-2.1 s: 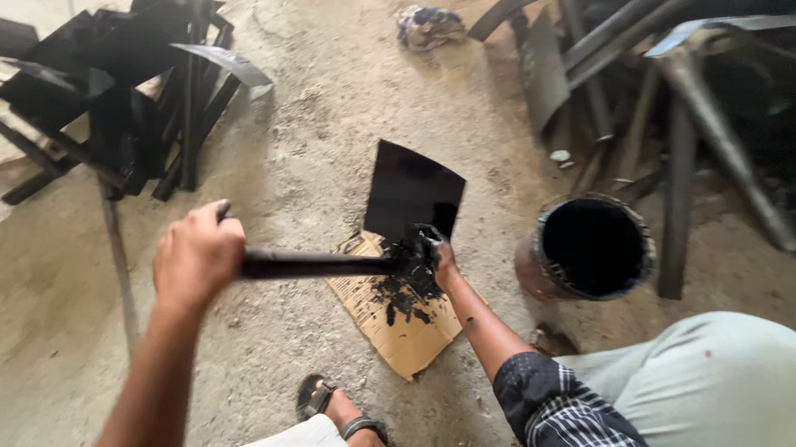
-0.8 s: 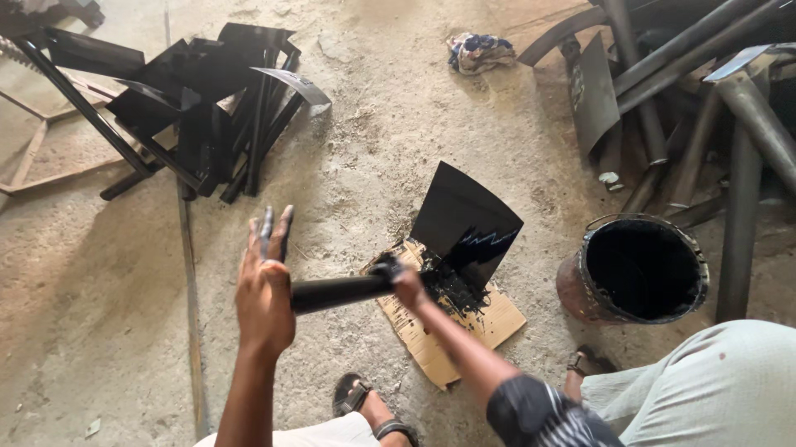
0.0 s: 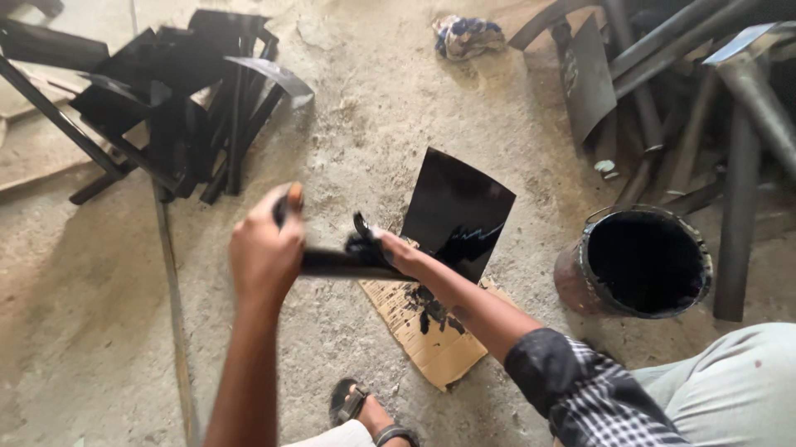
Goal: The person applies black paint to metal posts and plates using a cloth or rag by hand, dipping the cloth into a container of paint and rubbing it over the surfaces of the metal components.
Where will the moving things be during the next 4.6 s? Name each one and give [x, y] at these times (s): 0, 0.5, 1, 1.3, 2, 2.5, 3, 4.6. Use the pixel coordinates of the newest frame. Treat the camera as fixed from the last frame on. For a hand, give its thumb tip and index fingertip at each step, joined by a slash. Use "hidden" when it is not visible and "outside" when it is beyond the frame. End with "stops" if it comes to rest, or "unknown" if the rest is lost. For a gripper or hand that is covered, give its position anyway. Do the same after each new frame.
black painted metal hoe: [404, 255] [422, 259] [413, 271] [412, 286] [352, 291] outside [327, 26] [327, 26]
black paint-soaked rag: [366, 246] [363, 200] [372, 215] [505, 190] [564, 175] [556, 188] [571, 180] outside
left hand: [294, 200]/[287, 195] [418, 217]/[405, 204] [417, 231]/[392, 214] [415, 247]/[388, 237] [302, 234]/[289, 245] outside [294, 288]/[257, 314] [453, 271]/[431, 265]
right hand: [361, 237]/[353, 248] [376, 222]/[348, 197] [412, 229]/[380, 208] [544, 215]/[498, 181] [594, 192]/[571, 157] [574, 189]/[551, 153] [594, 199]/[576, 162] outside

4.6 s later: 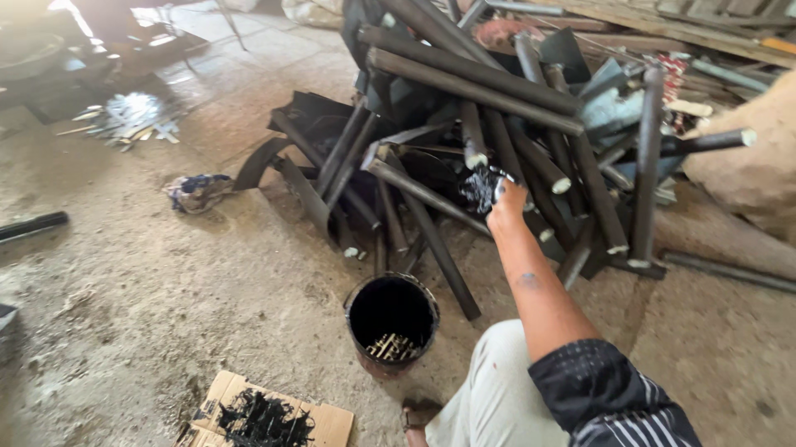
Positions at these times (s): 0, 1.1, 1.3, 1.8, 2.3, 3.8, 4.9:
grey metal hoe with pale-capped handle: [450, 32] [450, 32] [450, 32] [450, 32] [450, 32] [450, 32] [347, 73]
black paint-soaked rag: [483, 189] [539, 146] [543, 150] [549, 98] [562, 80] [502, 66] [493, 66]
dark grey metal hoe: [466, 68] [466, 68] [466, 68] [466, 68] [455, 49] [422, 80] [422, 74]
left hand: [261, 419]/[237, 428] [448, 156]/[413, 161] [493, 133]/[461, 151] [477, 144]/[457, 154] [428, 57]/[409, 81] [393, 77]/[334, 41] [390, 93]/[363, 68]
right hand: [503, 174]/[501, 169] [534, 150]/[545, 145] [537, 154]/[552, 141] [535, 114]/[553, 94] [561, 94]/[565, 80] [510, 79]/[503, 72] [504, 78]/[497, 61]

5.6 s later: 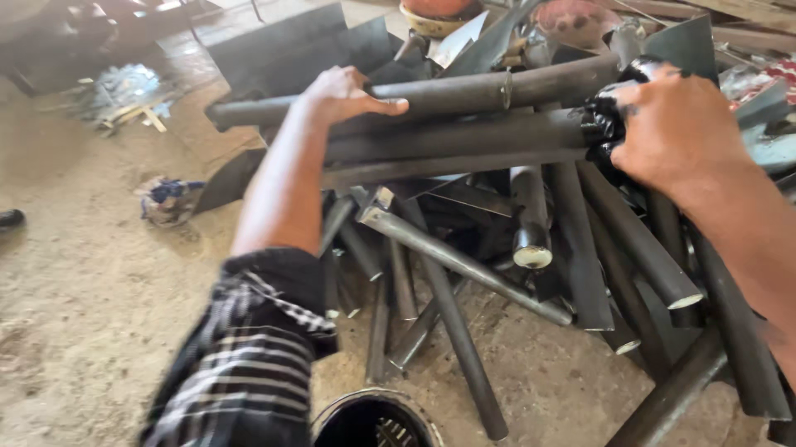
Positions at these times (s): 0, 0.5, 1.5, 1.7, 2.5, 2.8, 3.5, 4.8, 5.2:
grey metal hoe with pale-capped handle: [342, 103] [314, 155] [212, 361] [147, 400] outside outside outside hidden hidden
black paint-soaked rag: [609, 118] [602, 61] [626, 101] [502, 283] [508, 315] [329, 432] [347, 411] hidden hidden
dark grey metal hoe: [429, 138] [461, 118] [457, 144] [444, 155] stops
left hand: [401, 112]/[362, 103] [384, 156]/[326, 118] [219, 190]/[165, 194] [137, 201]/[81, 207] outside outside outside outside outside
right hand: [623, 150]/[615, 108] [600, 96]/[599, 65] [593, 168]/[604, 137] [504, 311]/[524, 278] [517, 329]/[506, 299] outside/[302, 395] [345, 412]/[332, 402] [365, 439]/[375, 421] [361, 419]/[375, 404]

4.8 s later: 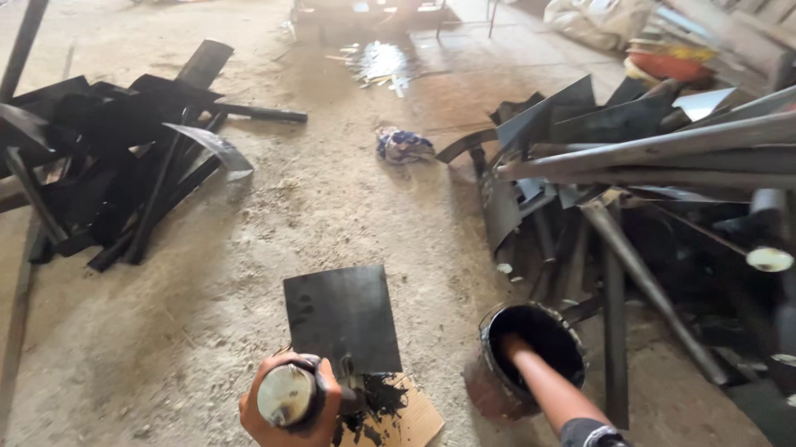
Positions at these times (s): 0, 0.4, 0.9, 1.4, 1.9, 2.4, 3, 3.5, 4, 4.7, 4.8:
grey metal hoe with pale-capped handle: [336, 366] [332, 371] [339, 388] [350, 383] [346, 389] [354, 398] [361, 387] [338, 400] [342, 407] outside [320, 440]
black paint-soaked rag: hidden hidden [537, 356] [542, 361] [538, 353] [549, 330] [565, 300] [533, 320] [523, 369] [540, 317] [538, 322]
left hand: [328, 366]/[309, 364] [344, 314]/[322, 314] [354, 311]/[317, 299] [362, 311]/[329, 303] [367, 312]/[338, 308] [378, 321]/[344, 313] [378, 321]/[355, 321] [361, 334]/[320, 326] [363, 379]/[337, 378] [373, 411]/[334, 395] [363, 410]/[322, 392]
right hand: [505, 361]/[514, 355] [508, 345]/[520, 341] [529, 336]/[516, 336] [533, 342]/[530, 347] [528, 347]/[531, 346] [547, 323]/[555, 323] [570, 302]/[571, 295] [535, 320]/[537, 315] [509, 369]/[498, 367] [538, 303]/[537, 293] [540, 306]/[537, 298]

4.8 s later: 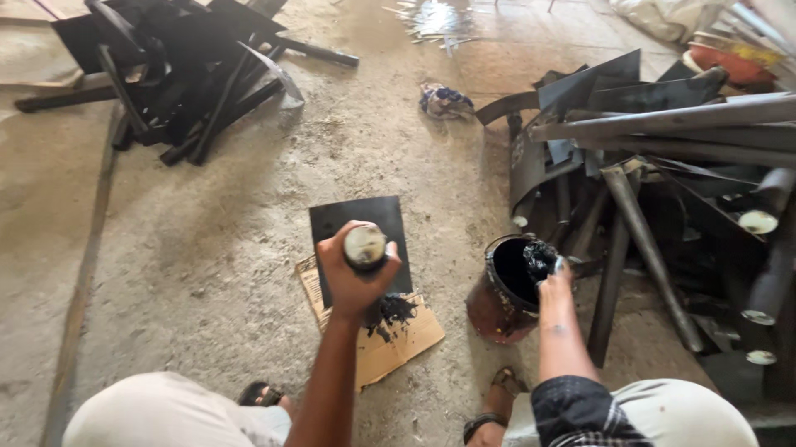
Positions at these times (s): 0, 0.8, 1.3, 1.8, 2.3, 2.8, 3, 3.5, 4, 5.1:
grey metal hoe with pale-capped handle: [361, 263] [359, 241] [368, 225] [372, 230] [384, 206] [361, 205] [352, 199] [344, 192] [355, 199] [329, 213]
black paint-soaked rag: [539, 261] [413, 248] [398, 213] [396, 249] [416, 242] [411, 223] [378, 257] [372, 246] [410, 161] [419, 204]
left hand: [393, 251]/[367, 231] [375, 254]/[364, 240] [382, 264]/[358, 227] [357, 232]/[355, 207] [372, 217]/[376, 199] [347, 185]/[334, 168] [332, 189]/[318, 176] [338, 194]/[324, 182] [356, 194]/[336, 182] [315, 183]/[297, 180]
right hand: [543, 247]/[542, 241] [416, 245]/[407, 234] [396, 222]/[391, 207] [400, 281]/[388, 270] [413, 269]/[402, 255] [402, 246]/[401, 241] [377, 276]/[376, 272] [374, 263]/[375, 261] [409, 177]/[407, 163] [412, 217]/[410, 210]

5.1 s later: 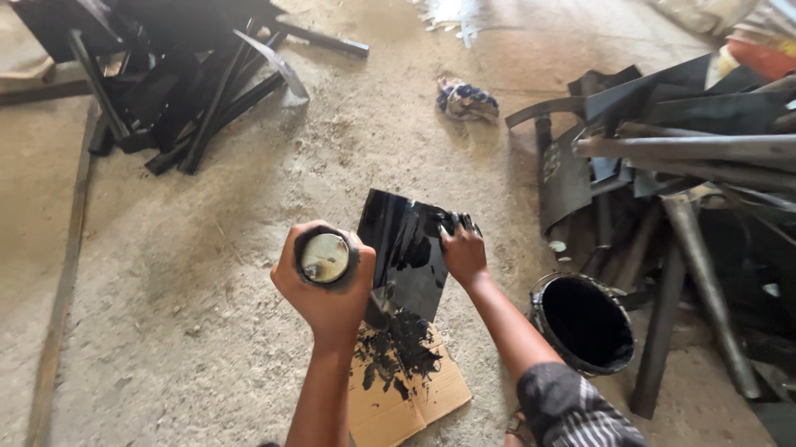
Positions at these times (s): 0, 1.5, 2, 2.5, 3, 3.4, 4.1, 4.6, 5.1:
grey metal hoe with pale-capped handle: [379, 283] [358, 248] [374, 255] [388, 288] [396, 283] [389, 291] [395, 282] [406, 275] [414, 280]
black paint-soaked rag: [455, 225] [404, 275] [406, 294] [423, 282] [390, 299] [445, 324] [387, 311] [404, 306] [402, 315]
left hand: [359, 241]/[335, 237] [321, 231]/[302, 229] [342, 231]/[321, 227] [320, 290]/[302, 293] [317, 303]/[297, 311] [312, 301]/[292, 309] [310, 310]/[287, 315] [320, 314]/[292, 313] [312, 292]/[279, 286]
right hand: [446, 241]/[444, 231] [404, 291]/[396, 278] [413, 315]/[414, 313] [416, 283]/[419, 274] [387, 302]/[395, 294] [444, 326]/[450, 324] [395, 317]/[399, 304] [409, 323]/[401, 313] [397, 322]/[397, 313]

